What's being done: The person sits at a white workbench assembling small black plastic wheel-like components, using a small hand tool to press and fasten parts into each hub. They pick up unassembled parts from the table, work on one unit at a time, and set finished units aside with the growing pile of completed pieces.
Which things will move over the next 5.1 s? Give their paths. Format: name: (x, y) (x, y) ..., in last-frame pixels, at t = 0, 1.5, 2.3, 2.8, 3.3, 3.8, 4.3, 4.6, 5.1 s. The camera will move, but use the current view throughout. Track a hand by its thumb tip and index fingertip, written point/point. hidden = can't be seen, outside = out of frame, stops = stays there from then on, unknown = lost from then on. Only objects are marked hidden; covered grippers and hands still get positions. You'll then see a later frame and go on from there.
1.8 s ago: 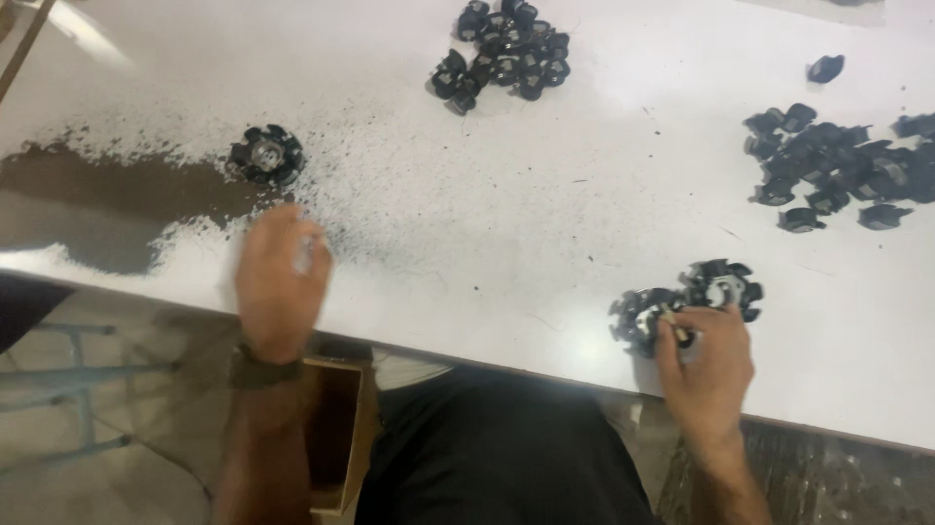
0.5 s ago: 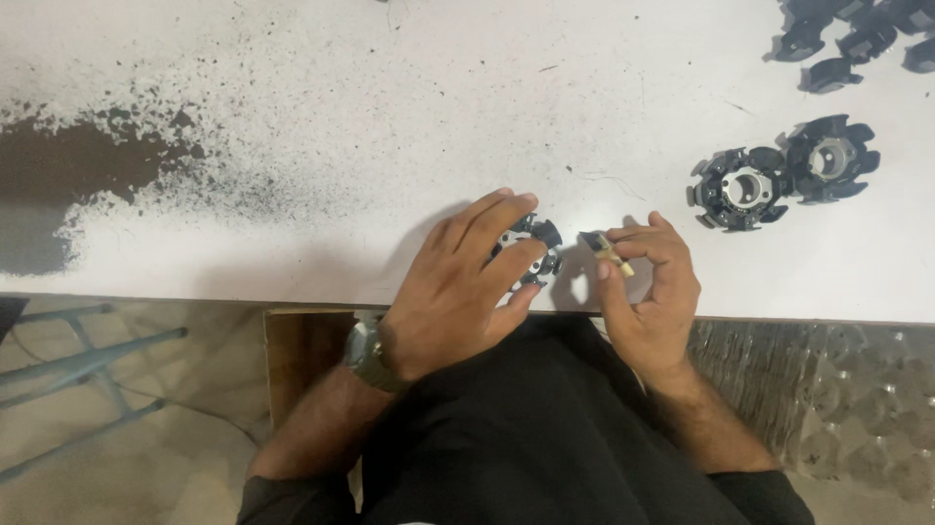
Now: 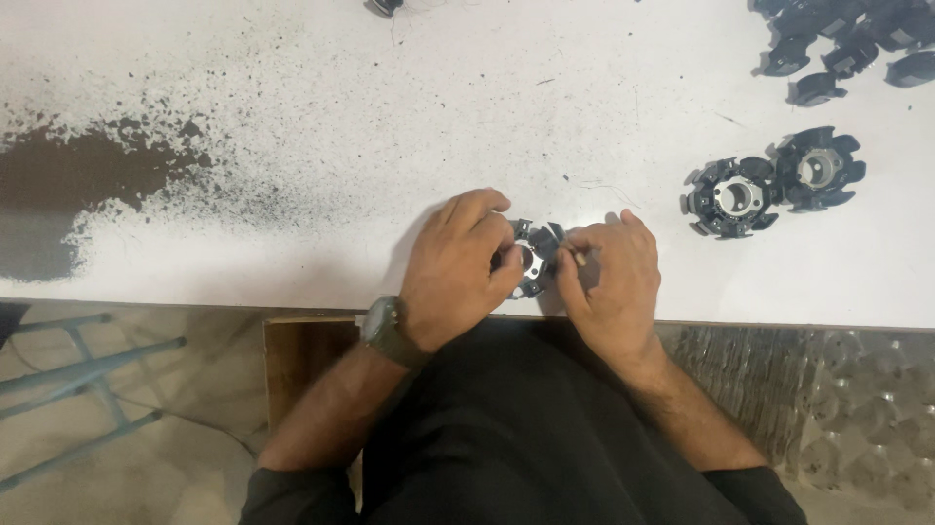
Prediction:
black wheel-like stator with metal hub: (526, 258) (525, 268) (528, 265) (525, 262) (521, 269) (520, 270) (526, 276) stops
small blade tool with pale handle: (576, 258) (562, 283) (563, 281) (547, 270) (573, 276) (570, 275) (560, 287) (559, 289) (671, 276)
left hand: (511, 254)/(497, 247) (528, 275)/(516, 260) (529, 267)/(520, 260) (523, 268)/(518, 255) (515, 255)/(512, 242) (505, 260)/(505, 250) (511, 262)/(508, 247) (506, 273)/(501, 262) (506, 281)/(504, 263)
right hand: (564, 251)/(573, 242) (556, 286)/(566, 276) (555, 280)/(564, 266) (550, 283)/(554, 269) (560, 268)/(570, 258) (554, 271)/(564, 258) (547, 280)/(555, 271) (545, 285)/(552, 275) (536, 286)/(540, 276)

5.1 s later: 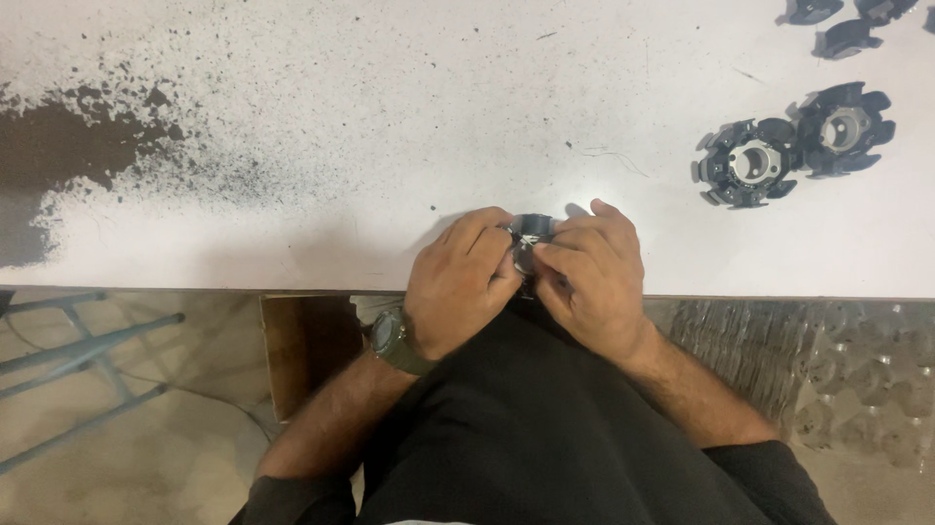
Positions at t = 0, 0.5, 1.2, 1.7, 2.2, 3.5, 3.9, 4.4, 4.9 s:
black wheel-like stator with metal hub: (529, 251) (576, 242) outside hidden hidden hidden hidden hidden hidden
small blade tool with pale handle: (679, 248) (813, 231) outside hidden hidden (560, 164) (620, 214) (628, 222) (599, 299)
bunch of small black plastic bobbins: hidden outside outside outside outside (494, 183) stops
small black plastic bobbin: hidden hidden hidden hidden hidden (546, 206) (596, 245) (605, 246) (582, 259)
left hand: (505, 255)/(503, 237) (604, 291)/(605, 198) (904, 175)/outside unknown
right hand: (536, 260)/(540, 250) (807, 239)/(850, 238) outside unknown

